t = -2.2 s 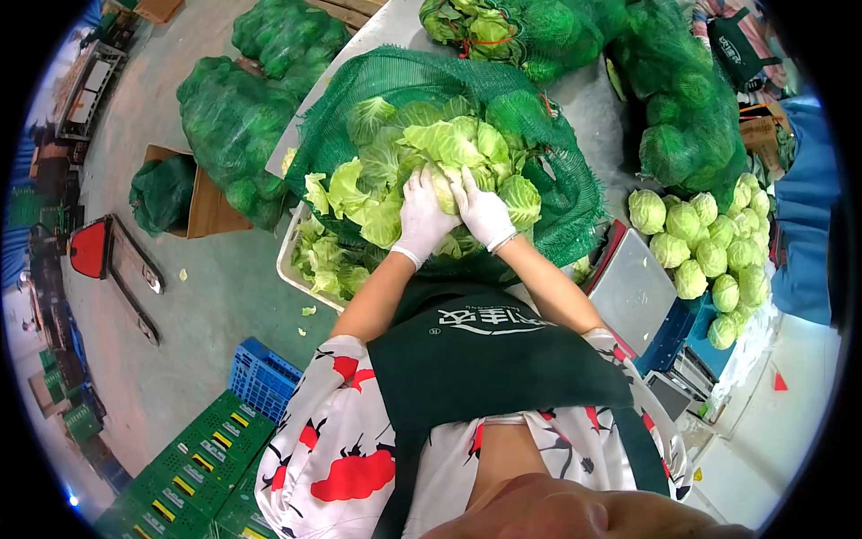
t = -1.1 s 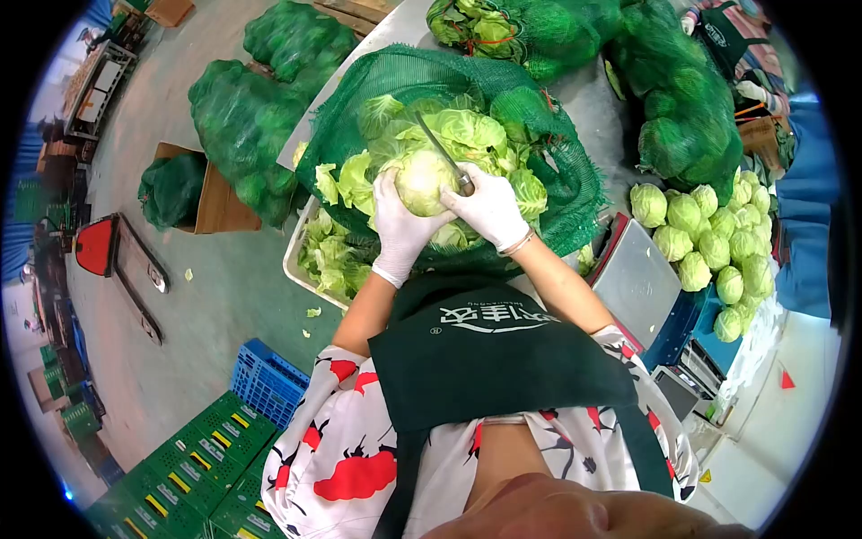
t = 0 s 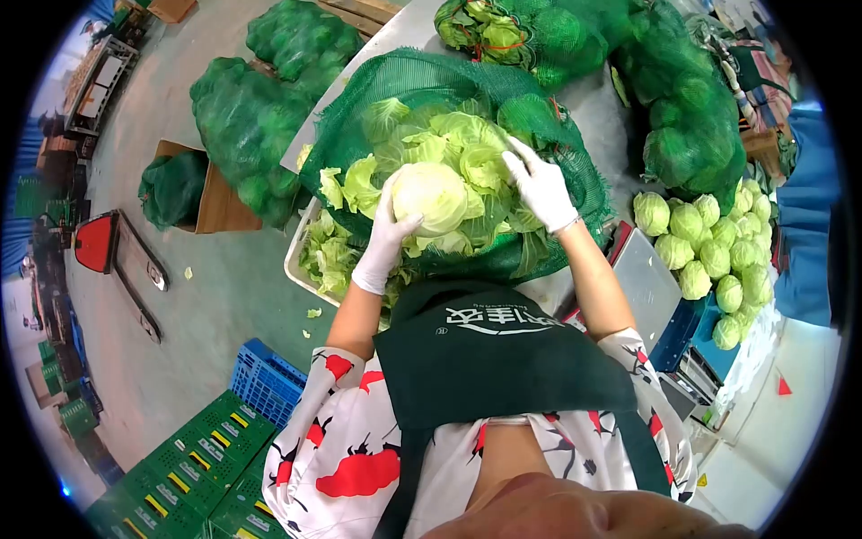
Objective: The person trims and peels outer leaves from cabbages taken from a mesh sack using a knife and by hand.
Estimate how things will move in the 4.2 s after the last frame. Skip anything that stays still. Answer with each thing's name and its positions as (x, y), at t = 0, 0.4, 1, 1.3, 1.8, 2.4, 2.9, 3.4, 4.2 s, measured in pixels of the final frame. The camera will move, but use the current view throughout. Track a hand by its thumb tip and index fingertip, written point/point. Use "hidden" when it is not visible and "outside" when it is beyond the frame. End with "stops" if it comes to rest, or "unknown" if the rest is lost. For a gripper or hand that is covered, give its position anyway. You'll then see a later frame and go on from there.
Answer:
pale green cabbage: (430, 198) (446, 219) (430, 218) (444, 206) (607, 198) (725, 224) hidden hidden hidden
pale green cabbage: (525, 120) (525, 120) (525, 120) (525, 120) (525, 120) (525, 120) (525, 120) (529, 128) (549, 151)
curved knife: (501, 132) (439, 210) (517, 134) (514, 188) (630, 223) (741, 222) (584, 127) (588, 134) (593, 143)
opened green mesh sack: (455, 148) (455, 148) (455, 148) (455, 148) (455, 148) (455, 148) (465, 150) (470, 134) (470, 153)
left hand: (421, 216)/(411, 171) (436, 223)/(440, 184) (376, 191)/(439, 177) (399, 183)/(457, 175) (524, 178)/(534, 185) (499, 133)/(493, 129) (538, 132)/(511, 113) (538, 132)/(526, 122) (560, 141)/(544, 130)
right hand: (504, 159)/(510, 140) (469, 221)/(454, 181) (514, 157)/(526, 139) (497, 201)/(501, 163) (627, 207)/(609, 199) (724, 214)/(737, 233) (582, 160)/(603, 129) (601, 114)/(597, 113) (578, 156)/(572, 162)

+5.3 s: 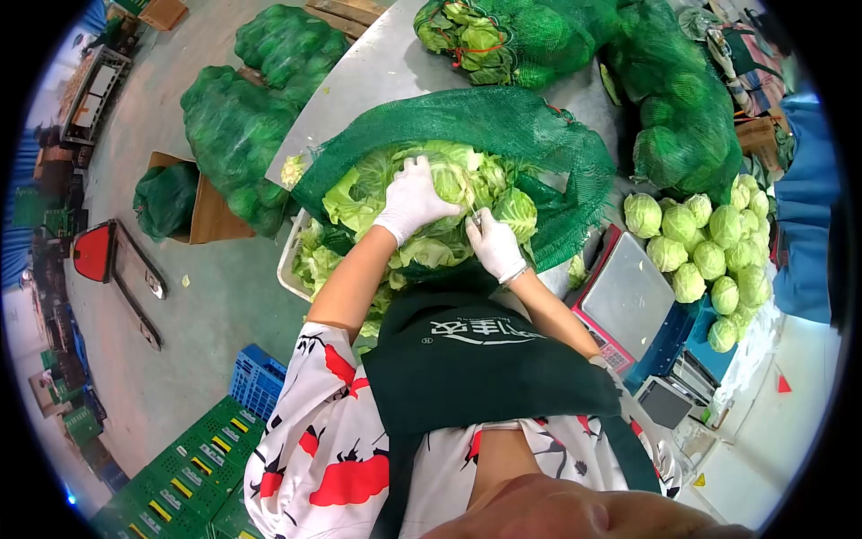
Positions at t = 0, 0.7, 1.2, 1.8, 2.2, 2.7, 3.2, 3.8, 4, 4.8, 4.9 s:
pale green cabbage: (446, 182) (447, 185) (402, 218) (406, 209) (390, 203) (383, 219) (382, 219) (409, 184) (411, 191) (417, 187) (416, 182)
curved knife: (471, 205) (477, 188) (495, 191) (431, 170) (434, 164) (438, 157) (442, 150) (467, 153) (465, 164) hidden hidden
left hand: (456, 210)/(422, 162) (463, 207)/(426, 164) (410, 225)/(370, 204) (360, 195)/(332, 194) (417, 218)/(357, 201) (394, 241)/(347, 223) (399, 235)/(358, 208) (424, 209)/(370, 177) (427, 208)/(377, 183) (429, 214)/(383, 170) (434, 210)/(389, 166)
right hand: (467, 223)/(478, 222) (477, 207)/(484, 201) (483, 201)/(484, 218) (421, 188)/(436, 184) (408, 198)/(414, 174) (401, 166)/(406, 161) (440, 172)/(454, 157) (460, 180)/(462, 182) (463, 183)/(468, 181) (456, 145)/(459, 130) (437, 181)/(449, 150)

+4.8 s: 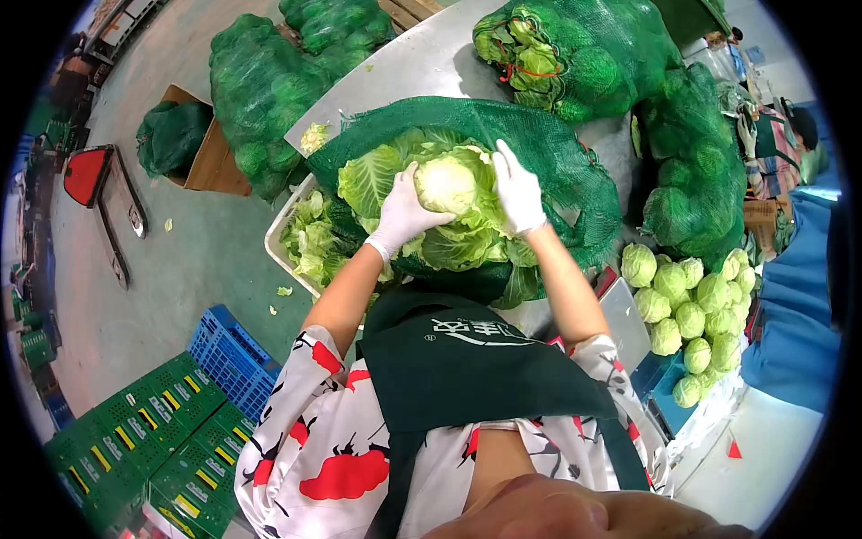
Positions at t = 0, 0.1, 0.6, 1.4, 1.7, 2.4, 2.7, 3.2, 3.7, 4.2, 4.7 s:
pale green cabbage: (444, 187) (447, 183) (462, 180) (454, 197) (460, 189) (421, 198) (428, 205) (453, 205) (433, 211) (345, 194) (463, 219)
curved knife: hidden hidden hidden hidden (460, 180) (459, 187) (458, 189) (457, 194) (467, 175) (478, 154) (505, 175)
left hand: (450, 217)/(415, 162) (457, 214)/(422, 160) (475, 209)/(440, 161) (464, 230)/(424, 163) (472, 219)/(435, 164) (419, 211)/(389, 192) (434, 228)/(401, 184) (463, 232)/(435, 181) (437, 237)/(412, 184) (312, 209)/(367, 189) (447, 224)/(442, 201)
right hand: (495, 157)/(499, 144) (470, 187)/(487, 160) (493, 167)/(505, 157) (526, 192)/(533, 182) (476, 200)/(488, 169) (484, 177)/(486, 168) (511, 174)/(516, 174) (469, 210)/(478, 187) (478, 175)/(482, 174) (471, 185)/(483, 166) (490, 216)/(491, 189)

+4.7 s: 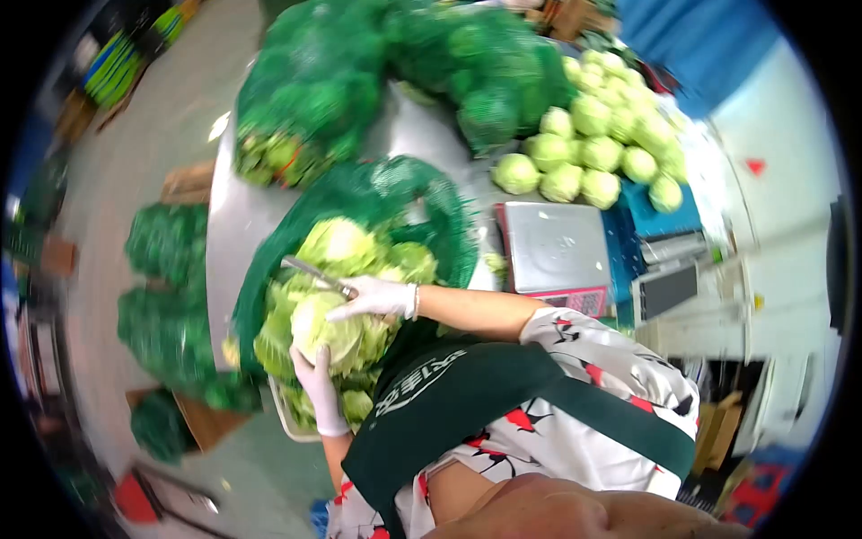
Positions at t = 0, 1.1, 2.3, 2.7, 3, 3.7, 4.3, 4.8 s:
pale green cabbage: (327, 330) (632, 124) hidden hidden hidden hidden hidden hidden
curved knife: (318, 275) (648, 129) (327, 253) (300, 385) (314, 401) (208, 400) (200, 521) (277, 382)
opened green mesh sack: (364, 243) (364, 243) (328, 284) (287, 342) (325, 378) (283, 360) (219, 414) (315, 450)
heap of loose cabbage leaves: (343, 296) (343, 296) (379, 316) (334, 392) (359, 402) (362, 363) stops
left hand: (320, 346)/(308, 332) (438, 273)/(428, 243) (322, 353)/(283, 374) (288, 410)/(286, 402) (319, 414)/(319, 407) (311, 413)/(282, 428) (190, 464)/(174, 447) (337, 517)/(330, 504)
right hand: (332, 316)/(326, 289) (623, 133)/(652, 119) (327, 279)/(325, 269) (302, 397)/(292, 385) (322, 406)/(319, 403) (235, 427)/(241, 425) outside/(213, 529) (293, 403)/(293, 398)

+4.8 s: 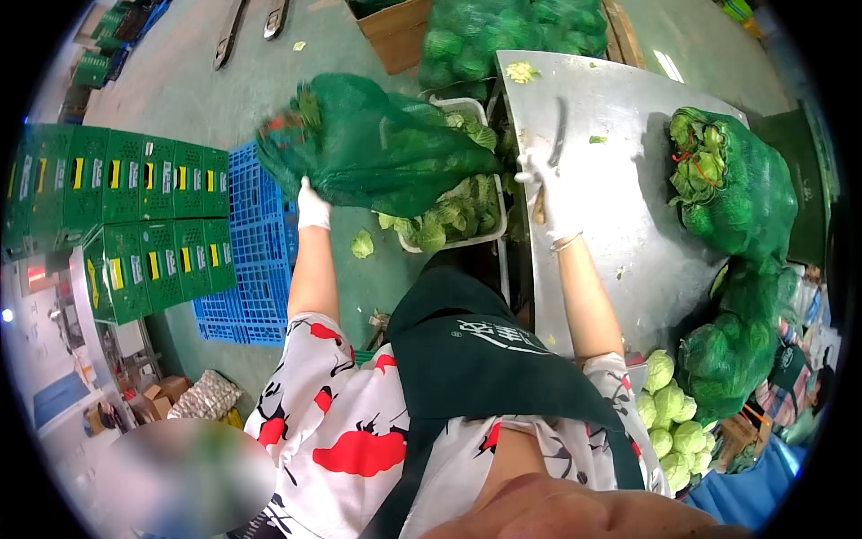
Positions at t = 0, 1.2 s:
curved knife: (558, 141) (486, 155)
left hand: (306, 172)/(322, 164) (276, 172)/(284, 171)
right hand: (536, 156)/(527, 152) (467, 154)/(470, 160)

